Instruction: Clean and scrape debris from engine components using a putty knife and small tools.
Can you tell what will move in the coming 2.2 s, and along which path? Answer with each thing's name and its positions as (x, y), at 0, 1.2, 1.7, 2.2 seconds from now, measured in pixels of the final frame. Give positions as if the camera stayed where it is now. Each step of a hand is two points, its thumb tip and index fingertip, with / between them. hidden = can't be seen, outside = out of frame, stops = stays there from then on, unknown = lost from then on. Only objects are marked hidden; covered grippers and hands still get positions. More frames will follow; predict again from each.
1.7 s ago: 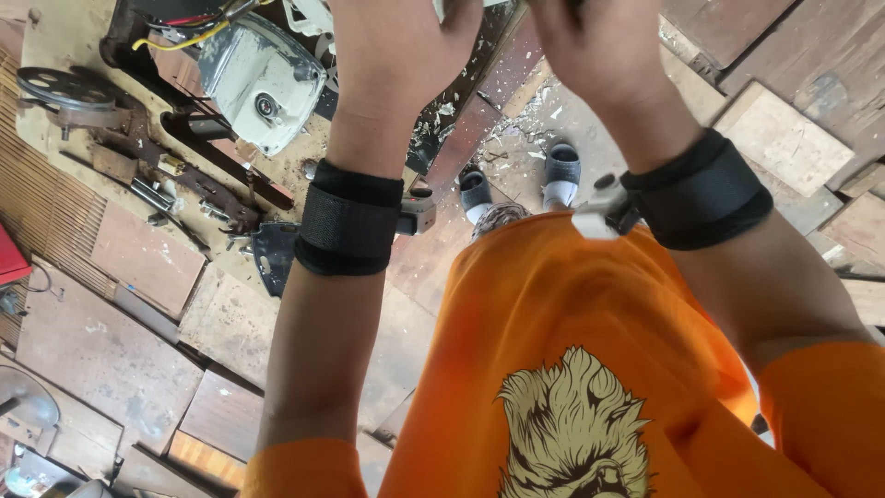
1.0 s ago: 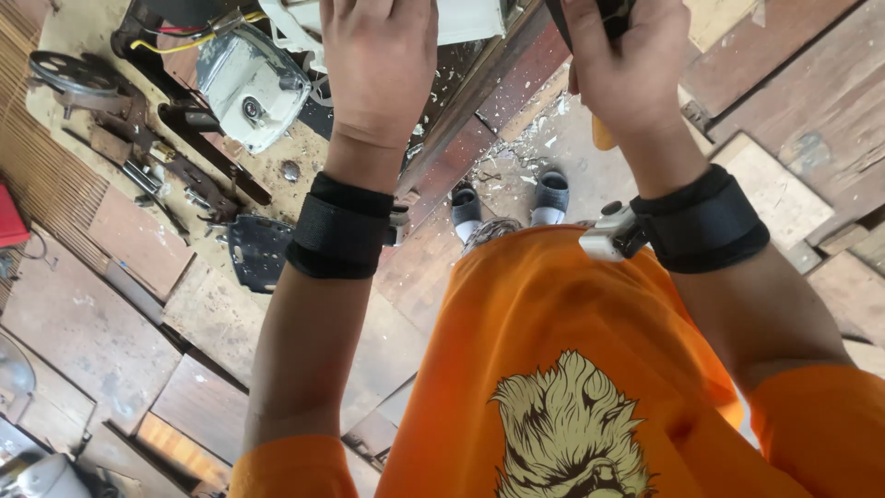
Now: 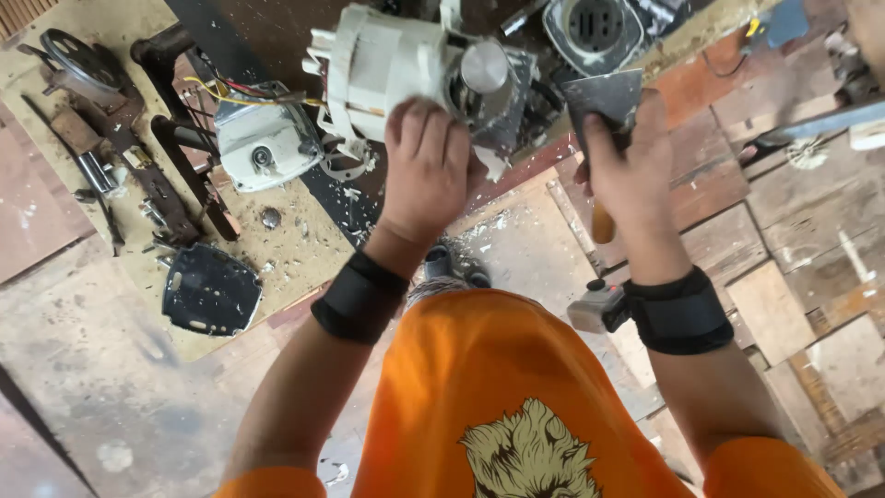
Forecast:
putty knife with wooden handle: (604, 141) outside stops
left hand: (473, 154)/(460, 127) (438, 151)/(433, 143) (438, 158)/(424, 148) (441, 153)/(424, 151)
right hand: (589, 119)/(609, 106) (622, 2)/outside (630, 39)/(630, 18) (630, 34)/(635, 14)

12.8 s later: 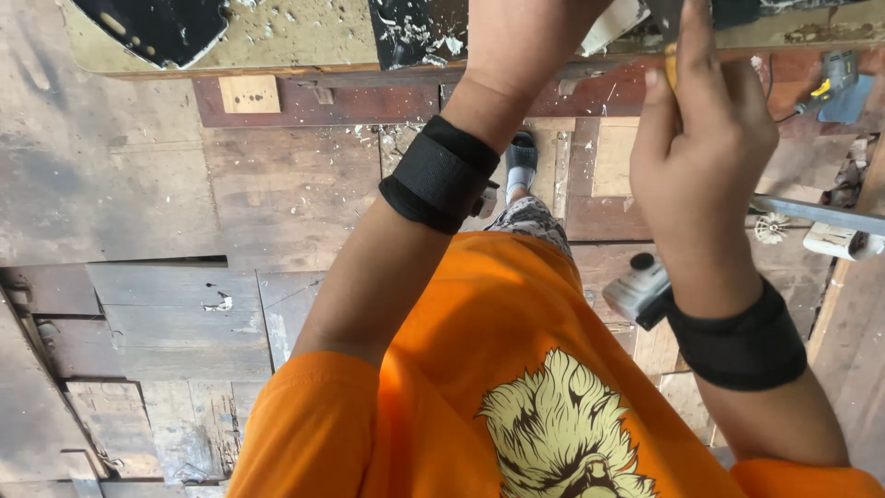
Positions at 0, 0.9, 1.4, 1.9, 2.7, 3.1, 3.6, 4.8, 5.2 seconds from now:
putty knife with wooden handle: (671, 41) (651, 34) outside outside outside outside outside outside outside
right hand: (673, 104)/(695, 28) (666, 67)/(687, 5) outside outside outside outside outside outside outside

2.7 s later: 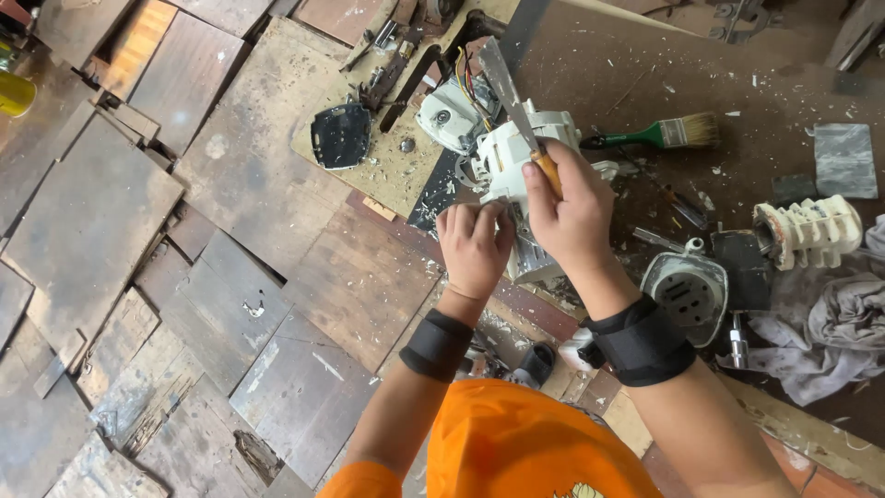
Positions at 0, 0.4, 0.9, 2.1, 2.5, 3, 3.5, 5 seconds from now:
putty knife with wooden handle: (530, 138) (535, 131) (531, 134) (531, 141) (550, 177) (500, 261) (481, 295) (475, 273)
left hand: (503, 213)/(501, 206) (479, 215)/(473, 213) (460, 193)/(453, 196) (510, 237)/(503, 195) (480, 212)/(501, 173) (504, 206)/(509, 189) (501, 228)/(565, 155) (512, 234)/(533, 207)
right hand: (532, 162)/(540, 141) (538, 161)/(546, 141) (537, 163)/(546, 145) (544, 181)/(551, 155) (528, 218)/(559, 202) (478, 268)/(530, 270) (492, 288)/(517, 281) (498, 254)/(502, 275)

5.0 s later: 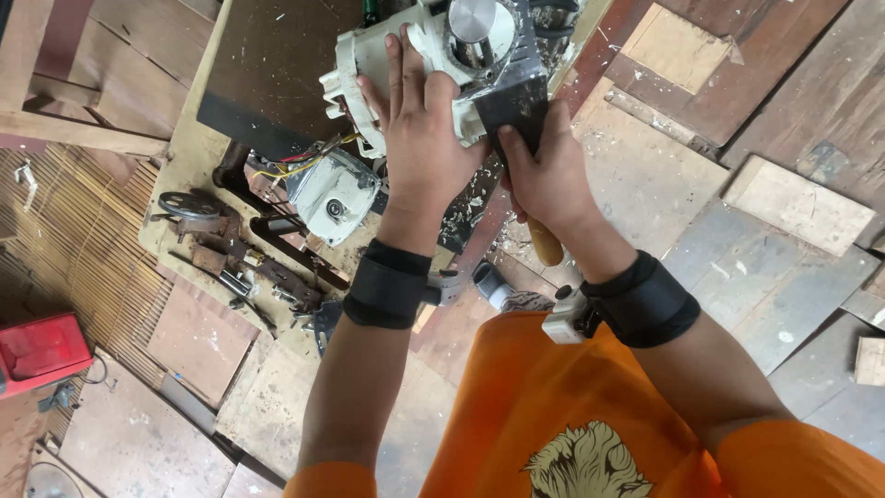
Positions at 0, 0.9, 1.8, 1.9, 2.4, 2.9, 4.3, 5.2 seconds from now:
putty knife with wooden handle: (527, 159) (522, 169) (521, 170) (521, 165) (521, 165) (523, 166) (531, 150) (531, 136)
left hand: (482, 122)/(449, 92) (481, 122)/(452, 93) (470, 117)/(452, 94) (472, 118)/(453, 94) (472, 117)/(451, 89) (476, 113)/(452, 85) (485, 128)/(478, 74) unknown
right hand: (503, 130)/(529, 127) (502, 131)/(528, 137) (500, 130)/(526, 135) (500, 131)/(527, 136) (498, 130)/(526, 135) (505, 127)/(528, 134) (511, 115)/(530, 125) (514, 109)/(530, 90)

